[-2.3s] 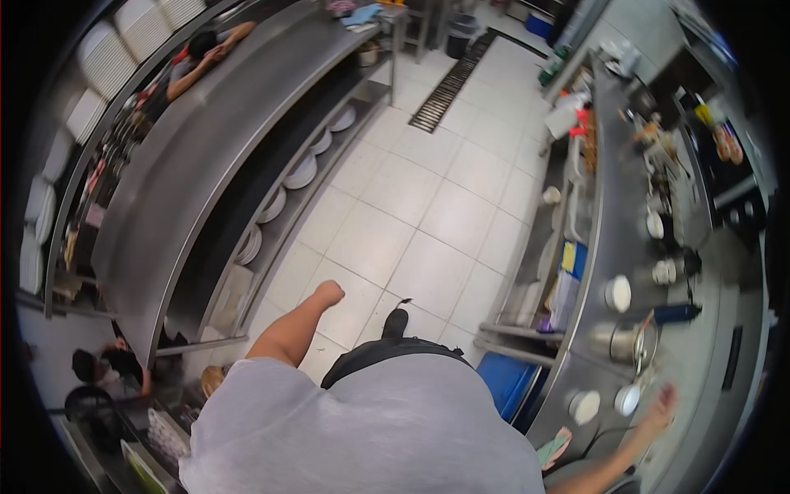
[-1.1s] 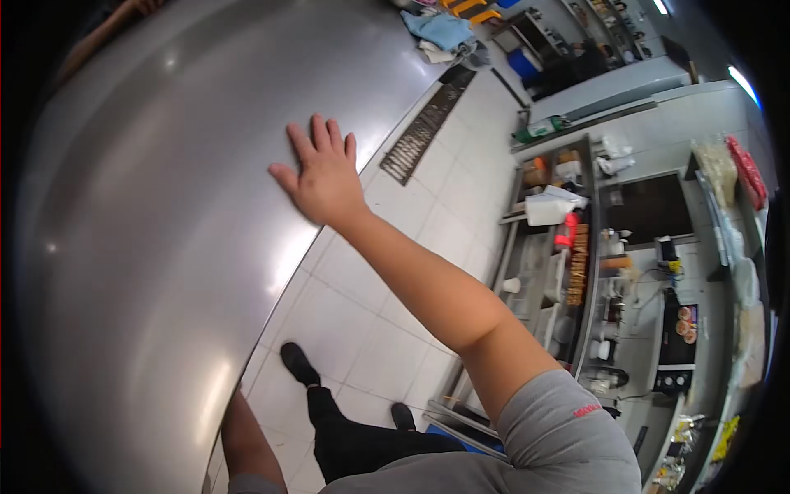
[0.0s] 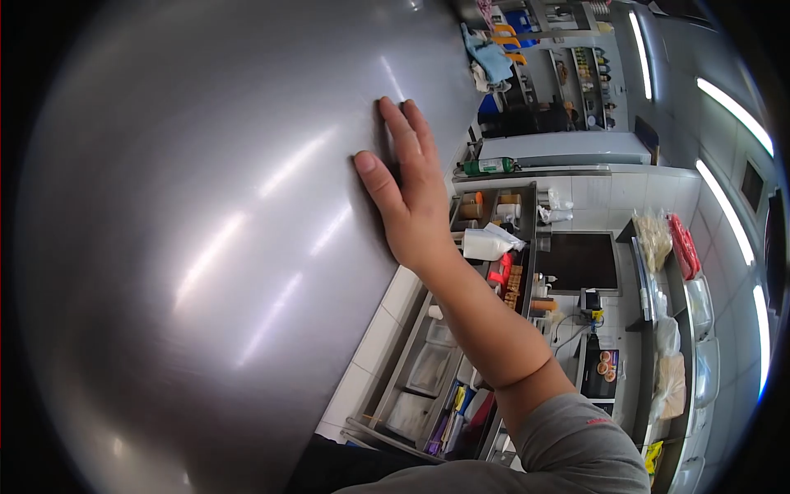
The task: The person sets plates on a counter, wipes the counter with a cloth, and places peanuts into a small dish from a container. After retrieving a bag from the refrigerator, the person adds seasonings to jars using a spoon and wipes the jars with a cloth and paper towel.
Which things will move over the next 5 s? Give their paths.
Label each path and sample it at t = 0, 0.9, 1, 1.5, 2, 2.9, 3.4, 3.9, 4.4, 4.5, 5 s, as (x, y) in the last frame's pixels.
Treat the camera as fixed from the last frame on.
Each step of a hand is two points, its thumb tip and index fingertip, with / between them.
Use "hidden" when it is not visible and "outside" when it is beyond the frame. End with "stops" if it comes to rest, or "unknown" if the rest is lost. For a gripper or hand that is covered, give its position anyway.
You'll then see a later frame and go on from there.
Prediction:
round white plate: hidden hidden hidden hidden (350, 423) (426, 409) (367, 48) (369, 31) stops
left hand: (163, 355)/(161, 351) (164, 356)/(163, 352) (162, 356)/(161, 351) (160, 391)/(158, 382) (338, 466)/(321, 442) unknown
right hand: (355, 162)/(393, 107) (358, 161)/(391, 109) (360, 163)/(393, 109) (369, 163)/(406, 108) (440, 299)/(468, 230) (519, 296)/(480, 286) (429, 133)/(393, 138) (496, 377)/(475, 369) outside outside/(412, 493) (487, 487)/(482, 485)

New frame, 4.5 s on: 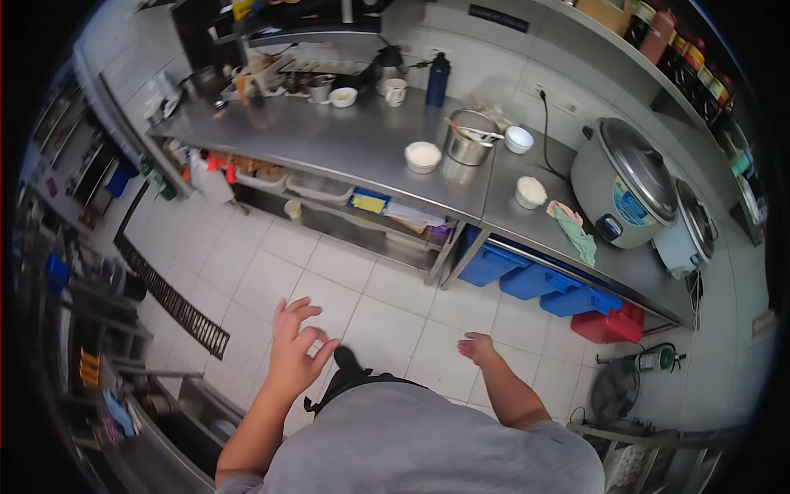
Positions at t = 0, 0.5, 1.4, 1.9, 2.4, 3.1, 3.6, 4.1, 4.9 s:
small metal bowl of rice: (422, 156) (422, 156) (400, 189) outside outside outside hidden hidden hidden
small metal bowl of rice: (531, 191) (531, 191) (493, 185) (292, 411) outside outside outside hidden hidden
green and pink cloth: (573, 231) (573, 231) (573, 231) (573, 231) (573, 231) (573, 231) (573, 231) (573, 231) (495, 189)
left hand: (334, 343)/(322, 342) (373, 194)/(369, 187) (389, 206)/(389, 209) outside outside outside (228, 479)/(212, 463) (397, 312)/(399, 298) (465, 149)/(472, 147)
right hand: (466, 332)/(463, 335) (486, 224)/(485, 224) (512, 191)/(512, 189) (307, 379)/(303, 380) outside outside (468, 343)/(469, 342) (544, 359)/(542, 358) (494, 212)/(497, 197)

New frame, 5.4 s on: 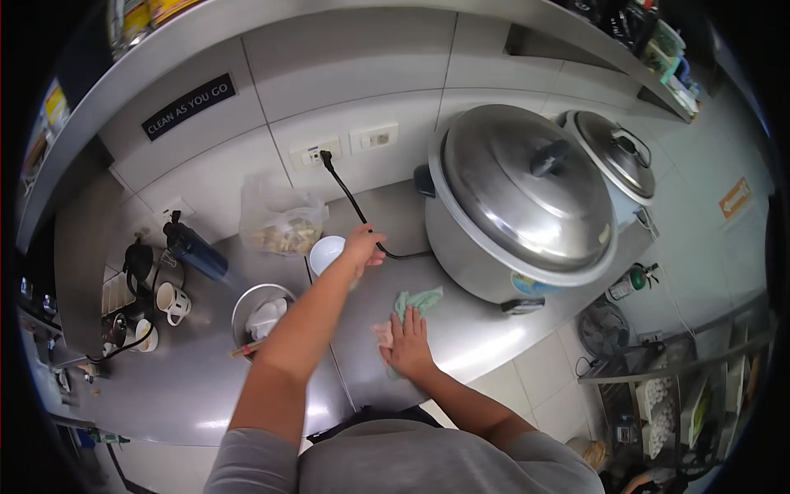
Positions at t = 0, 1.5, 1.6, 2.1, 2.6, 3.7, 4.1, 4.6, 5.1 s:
green and pink cloth: (410, 315) (402, 313) (382, 326) (213, 380) (134, 412) (117, 405) stops
left hand: (384, 237)/(373, 230) (254, 487)/(253, 480) outside outside outside (131, 471)/(134, 473) (112, 444)/(116, 448) unknown
right hand: (385, 345)/(398, 314) (395, 346)/(392, 323) (367, 363)/(363, 339) (214, 411)/(202, 390) (142, 433)/(131, 420) unknown

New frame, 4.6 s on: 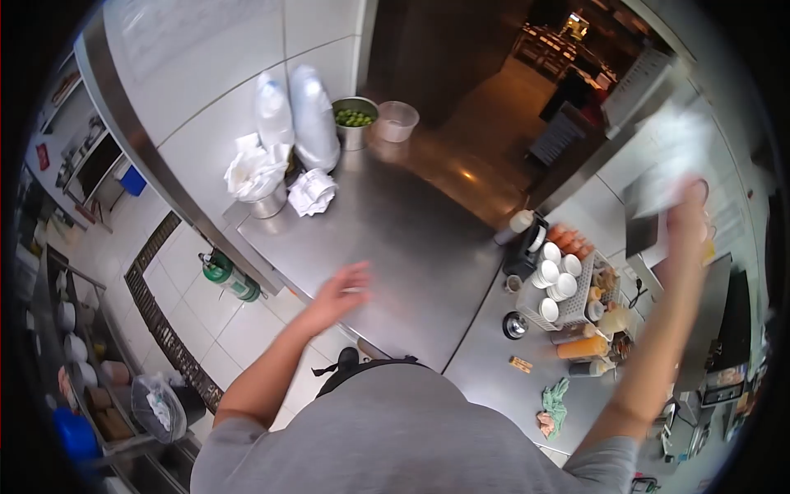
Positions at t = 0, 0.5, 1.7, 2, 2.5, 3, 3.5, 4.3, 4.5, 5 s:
white paper order slip: (673, 154) (314, 166) (316, 192) stops
large squeeze bottle of brown sauce: (615, 320) (615, 320) (615, 320) (615, 320) (615, 320) (615, 320) (685, 336) (668, 346) (669, 352) (637, 320)
small white sauce dish: (547, 273) (547, 273) (547, 273) (547, 273) (547, 273) (549, 272) (555, 268) (592, 355) (597, 355) (551, 318)
left hand: (365, 298)/(361, 267) (318, 178)/(308, 162) (328, 262)/(326, 244) (332, 264)/(330, 245) (378, 284)/(381, 264) (556, 293)/(564, 270) (565, 287)/(575, 249) (597, 375)/(616, 327) (603, 378)/(619, 326) (564, 342)/(569, 292)
right hand: (685, 186)/(681, 183) (574, 261)/(579, 249) unknown

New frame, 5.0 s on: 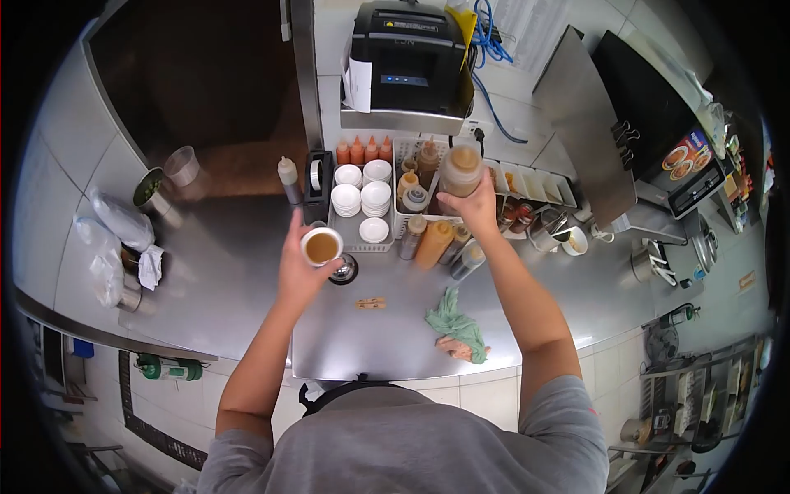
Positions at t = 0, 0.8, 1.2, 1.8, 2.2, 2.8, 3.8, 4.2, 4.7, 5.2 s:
large squeeze bottle of brown sauce: (460, 175) (453, 192) (453, 192) hidden hidden hidden hidden hidden hidden hidden
small white sauce dish: (321, 247) (265, 271) (265, 271) hidden hidden hidden hidden hidden hidden hidden
small white sauce dish: (374, 230) (374, 229) (391, 247) (544, 288) stops
blue plastic storage bin: hidden hidden hidden (639, 312) (639, 312) (639, 312) (651, 320) (646, 336) (646, 360) (646, 360)
blue plastic bin lid: hidden hidden hidden hidden hidden (676, 317) (673, 317) (662, 333) (695, 340) (669, 352)
left hand: (339, 265)/(295, 213) (369, 259)/(366, 231) (407, 265)/(419, 256) (571, 317)/(584, 304) (650, 336)/(658, 328) (669, 315)/(677, 305) (670, 311)/(677, 304) (671, 311)/(678, 304) (701, 316)/(703, 307) (729, 353)/(733, 346)
right hand: (443, 196)/(468, 166) (441, 369)/(450, 355) (481, 461)/(489, 457) (561, 450)/(563, 446) (580, 433)/(580, 433) (612, 391)/(610, 394) (647, 319)/(645, 317) (645, 366)/(640, 368) (688, 356)/(686, 357) (655, 381)/(652, 383)

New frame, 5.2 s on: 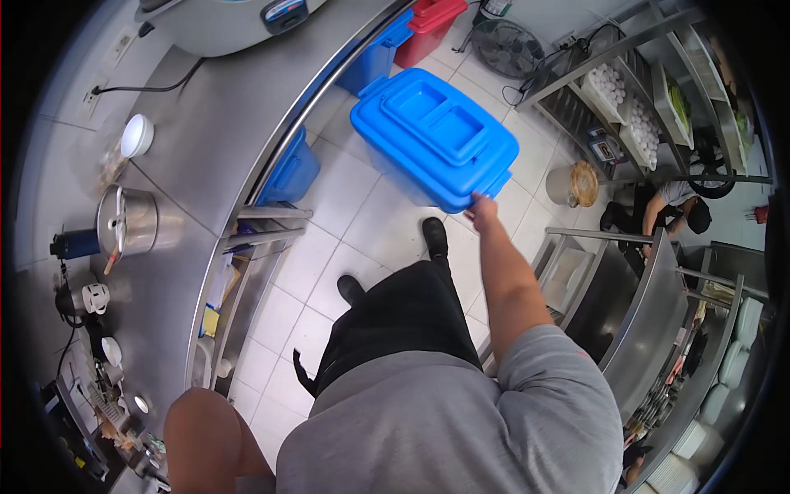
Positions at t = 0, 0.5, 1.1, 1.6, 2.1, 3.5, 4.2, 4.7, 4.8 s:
blue plastic storage bin: (422, 163) (440, 140) (433, 129) (394, 98) (350, 83) (350, 83) (371, 103) (348, 101) (348, 101)
blue plastic bin lid: (434, 136) (460, 121) (437, 115) (392, 90) (347, 82) (347, 82) (369, 96) (343, 96) (343, 96)
blue plastic storage bin: (294, 172) (294, 172) (294, 172) (294, 172) hidden (350, 180) (408, 225) stops
blue plastic bin lid: (279, 167) (279, 167) hidden hidden hidden (341, 178) (392, 216) (395, 220) (396, 255)
right hand: (474, 190)/(473, 193) (499, 176)/(507, 171) (472, 143)/(493, 137) (420, 97)/(423, 83) (354, 43)/(342, 33) (333, 61)/(317, 51) (374, 102)/(366, 87) (429, 125)/(414, 117) (434, 130)/(421, 123)

